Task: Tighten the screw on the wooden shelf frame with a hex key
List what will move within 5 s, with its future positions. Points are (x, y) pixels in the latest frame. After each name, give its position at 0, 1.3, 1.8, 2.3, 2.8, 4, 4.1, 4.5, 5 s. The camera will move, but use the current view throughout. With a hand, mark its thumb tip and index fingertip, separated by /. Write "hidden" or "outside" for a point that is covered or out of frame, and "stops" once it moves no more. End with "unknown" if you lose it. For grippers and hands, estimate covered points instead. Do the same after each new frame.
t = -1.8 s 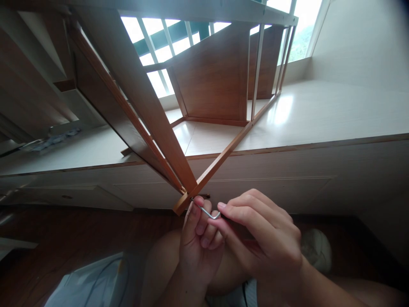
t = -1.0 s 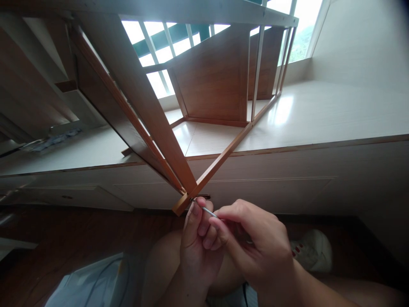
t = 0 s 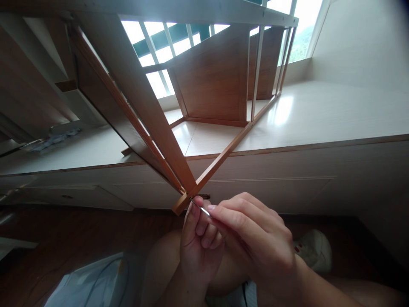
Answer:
right hand: (219, 227)/(208, 213) (211, 224)/(211, 227) (218, 227)/(207, 221) (216, 229)/(207, 222) (216, 227)/(208, 224) (207, 221)/(218, 228) (207, 221)/(216, 235) (207, 223)/(212, 235) (218, 220)/(207, 214)

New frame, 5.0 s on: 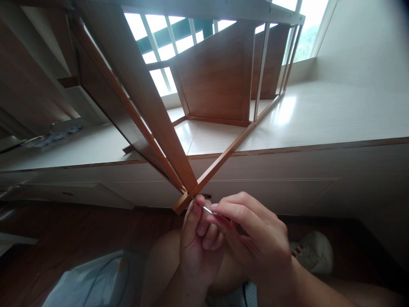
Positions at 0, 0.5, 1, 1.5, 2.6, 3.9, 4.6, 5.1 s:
right hand: (220, 221)/(210, 214) (216, 217)/(218, 210) (206, 222)/(215, 235) (219, 221)/(212, 214) (208, 221)/(219, 231) (219, 221)/(211, 215) (218, 226)/(206, 225) (214, 218)/(213, 214)

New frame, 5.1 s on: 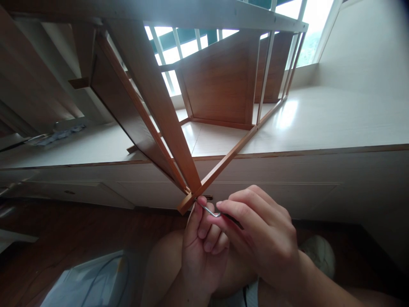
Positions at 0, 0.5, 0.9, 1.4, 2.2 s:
right hand: (219, 219)/(218, 214) (215, 217)/(221, 227) (211, 218)/(218, 236) (209, 217)/(210, 225) (207, 220)/(215, 216)

